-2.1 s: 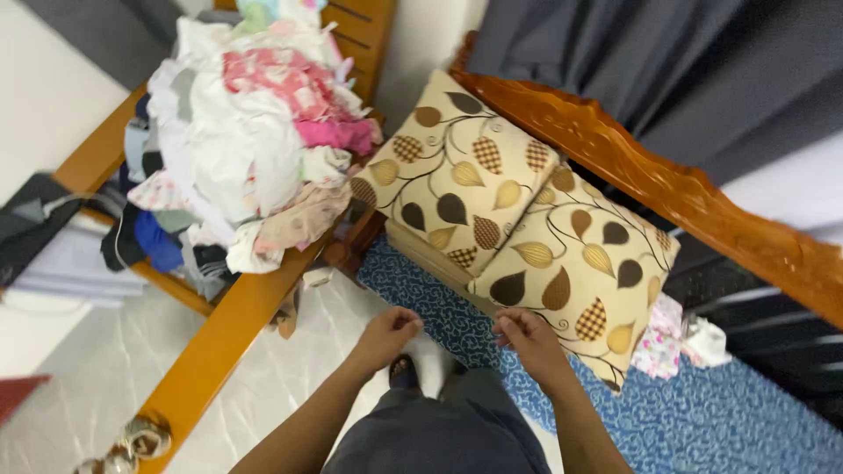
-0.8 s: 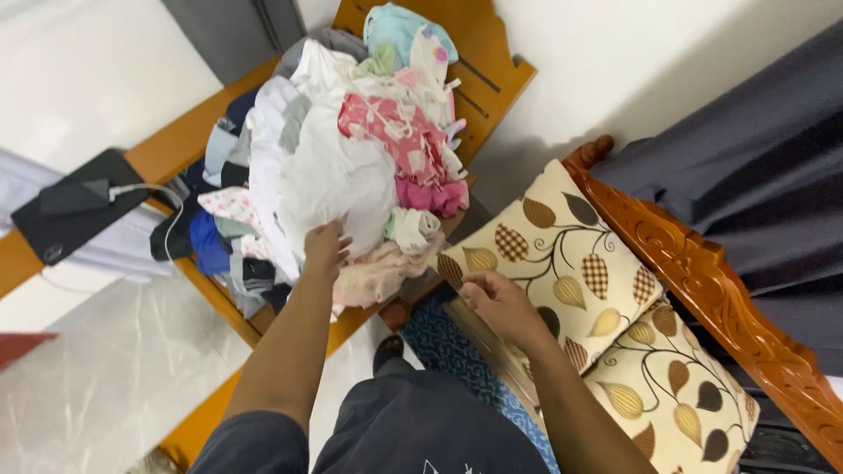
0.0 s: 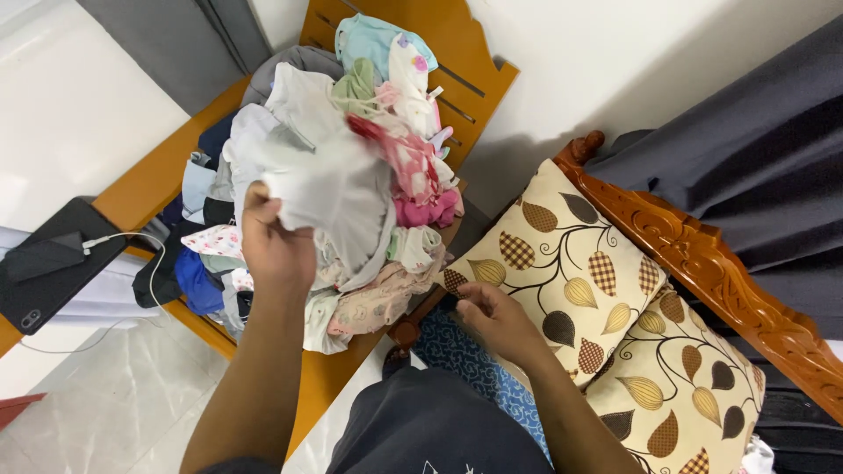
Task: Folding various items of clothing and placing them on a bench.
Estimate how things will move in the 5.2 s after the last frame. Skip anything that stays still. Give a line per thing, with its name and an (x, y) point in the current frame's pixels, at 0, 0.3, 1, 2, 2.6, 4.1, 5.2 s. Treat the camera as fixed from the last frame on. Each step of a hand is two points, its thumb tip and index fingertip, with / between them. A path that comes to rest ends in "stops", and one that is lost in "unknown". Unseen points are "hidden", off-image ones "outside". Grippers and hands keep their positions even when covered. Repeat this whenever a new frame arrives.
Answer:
white T-shirt with printed text: (329, 184) (348, 183) (466, 255) (716, 416) outside outside outside
left hand: (273, 206)/(270, 190) (261, 185)/(267, 168) (246, 6)/outside (666, 355)/(673, 351) (757, 435)/(739, 381) outside outside
right hand: (461, 306)/(459, 292) (434, 307)/(449, 257) (417, 346)/(426, 298) (744, 418)/(738, 395) outside outside outside

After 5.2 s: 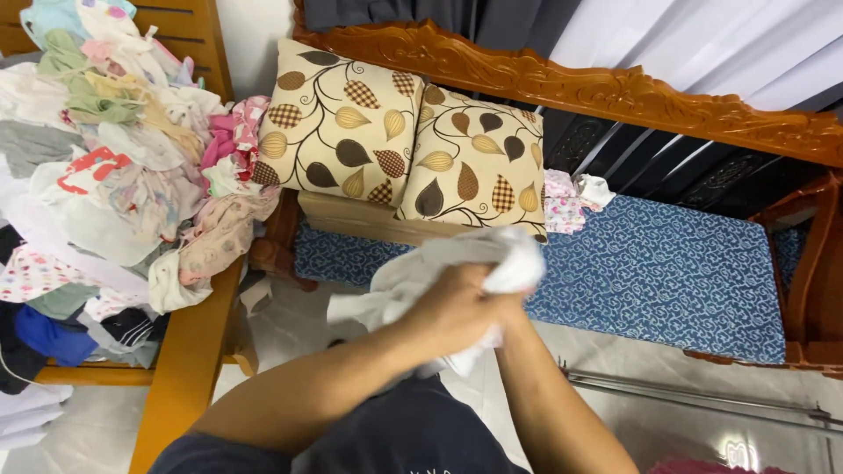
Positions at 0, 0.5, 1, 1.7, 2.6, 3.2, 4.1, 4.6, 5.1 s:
white T-shirt with printed text: (435, 276) (553, 334) (463, 279) (491, 279) (536, 318) (480, 303) (433, 278) (390, 244) (420, 237)
left hand: (521, 295)/(528, 288) (526, 293)/(534, 290) (371, 183)/(359, 172) (436, 301)/(431, 300) (488, 303)/(501, 290) (399, 252)/(404, 230) (406, 269)/(430, 269) (268, 144)/(283, 142) (181, 35)/(205, 42)
right hand: (482, 256)/(475, 246) (462, 280)/(466, 254) (542, 292)/(527, 278) (535, 267)/(487, 241) (605, 311)/(578, 292) (547, 364)/(558, 342) (487, 254)/(437, 227) (468, 302)/(485, 288) (597, 308)/(593, 303)

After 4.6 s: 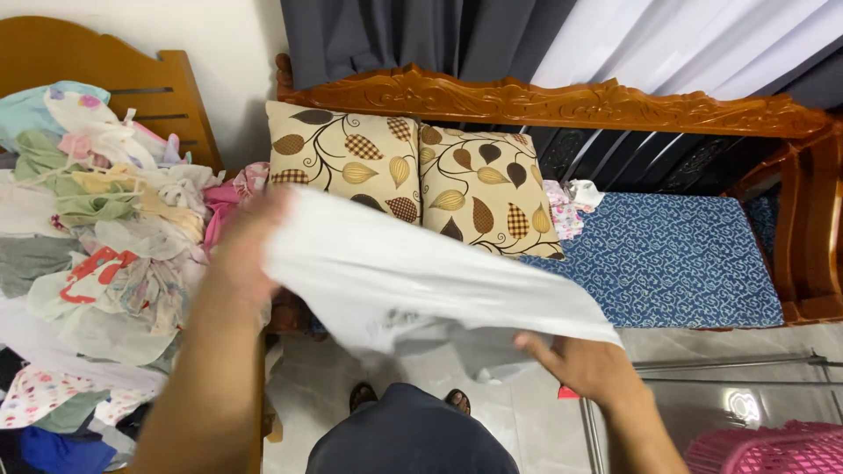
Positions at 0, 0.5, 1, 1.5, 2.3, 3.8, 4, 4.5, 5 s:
white T-shirt with printed text: (428, 290) (460, 280) (503, 288) (674, 118) (414, 175) (405, 158) (413, 169) (410, 166) (398, 144)
left hand: (301, 218)/(313, 211) (214, 134)/(234, 136) (346, 184)/(349, 172) (413, 89)/(413, 87) (349, 267)/(340, 277) (257, 173)/(246, 171) (319, 193)/(288, 181) (336, 148)/(311, 137) (372, 160)/(373, 158)
right hand: (521, 337)/(531, 318) (645, 321)/(638, 315) (717, 294)/(710, 288) (763, 322)/(792, 281) (490, 229)/(489, 223) (608, 153)/(601, 154) (556, 174)/(558, 172) (532, 200)/(553, 196) (399, 160)/(402, 147)

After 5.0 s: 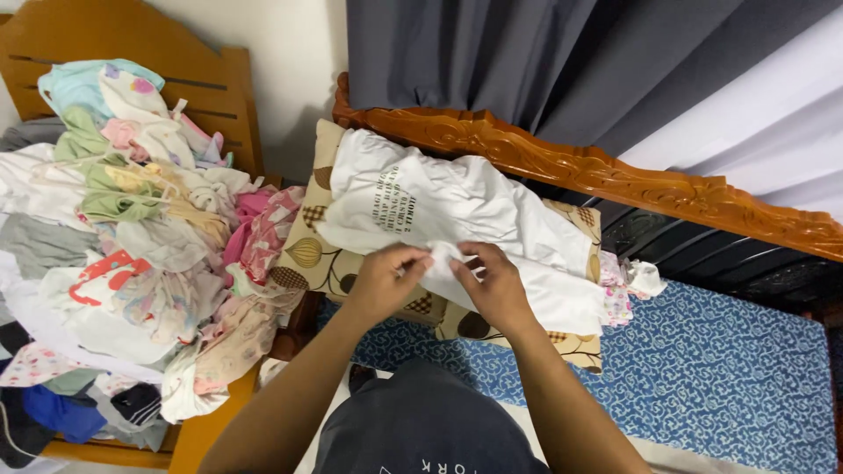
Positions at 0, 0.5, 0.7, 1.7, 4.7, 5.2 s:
white T-shirt with printed text: (461, 234) (433, 230) (424, 234) (463, 246) (472, 154) (453, 260)
left hand: (427, 262)/(428, 255) (374, 272)/(373, 258) (371, 287)/(377, 287) (310, 262)/(320, 263) (129, 134)/(142, 119) (285, 354)/(289, 356)
right hand: (458, 264)/(464, 246) (410, 254)/(405, 268) (397, 257)/(391, 275) (614, 315)/(623, 323) (817, 297)/(776, 311) (624, 380)/(616, 387)

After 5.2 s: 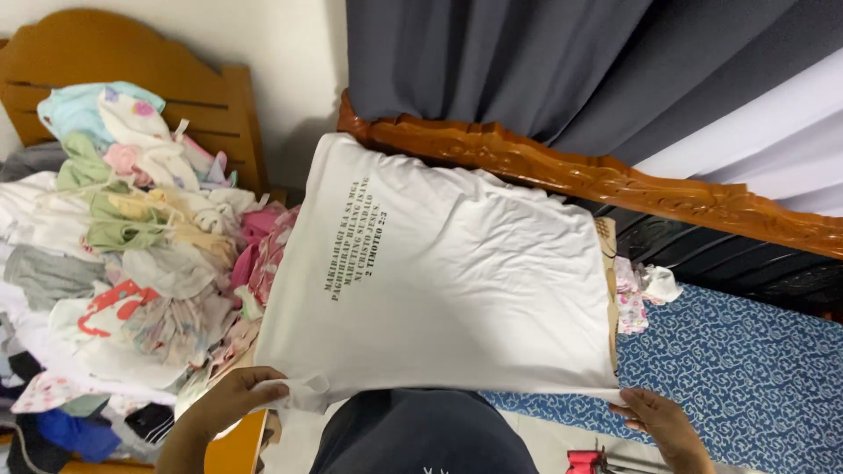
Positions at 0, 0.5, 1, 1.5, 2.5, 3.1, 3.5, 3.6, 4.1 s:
white T-shirt with printed text: (448, 276) (443, 259) (450, 243) (433, 262) (425, 250) (405, 249) (423, 251) (413, 250) (405, 250)
left hand: (279, 389)/(284, 389) (271, 249)/(270, 238) (307, 265)/(280, 254) (265, 295)/(255, 286) (334, 206)/(327, 197) (286, 218)/(280, 203) (294, 194)/(287, 188) (288, 195)/(283, 181) (263, 295)/(265, 282)
right hand: (627, 390)/(619, 397) (638, 305)/(627, 309) (590, 328)/(601, 339) (627, 369)/(624, 377) (370, 218)/(375, 190) (342, 211)/(350, 200) (344, 204)/(350, 196) (341, 205)/(343, 189) (332, 287)/(331, 281)

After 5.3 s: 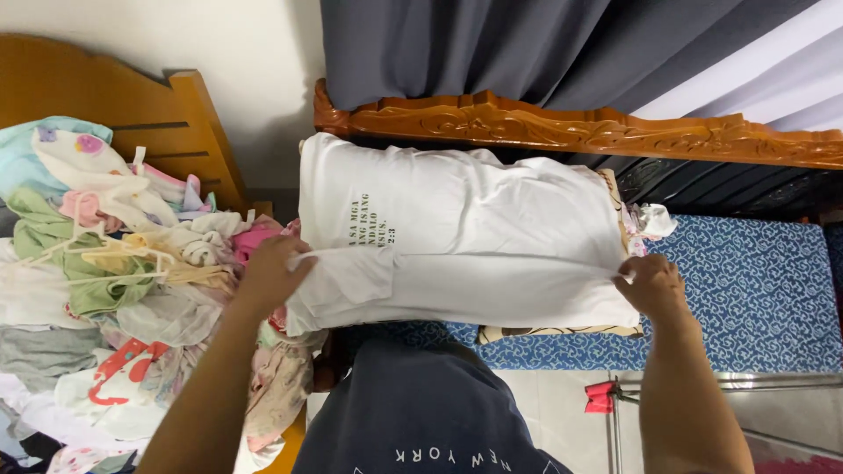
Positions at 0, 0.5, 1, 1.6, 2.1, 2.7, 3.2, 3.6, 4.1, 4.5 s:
white T-shirt with printed text: (458, 244) (474, 231) (473, 224) (460, 240) (469, 239) (476, 239) (481, 228) (478, 232) (490, 230) (482, 234)
left hand: (315, 262)/(308, 251) (327, 208)/(312, 197) (334, 255)/(298, 247) (292, 284)/(276, 288) (334, 215)/(313, 211) (363, 208)/(350, 192) (379, 199)/(338, 169) (455, 161)/(452, 142) (469, 158)/(456, 144) (365, 157)/(361, 147)
right hand: (614, 281)/(623, 272) (637, 231)/(653, 218) (626, 283)/(623, 294) (649, 317)/(642, 327) (636, 269)/(656, 261) (616, 252)/(635, 239) (616, 228)/(634, 212) (575, 166)/(582, 148) (582, 179)/(590, 163) (615, 198)/(641, 190)

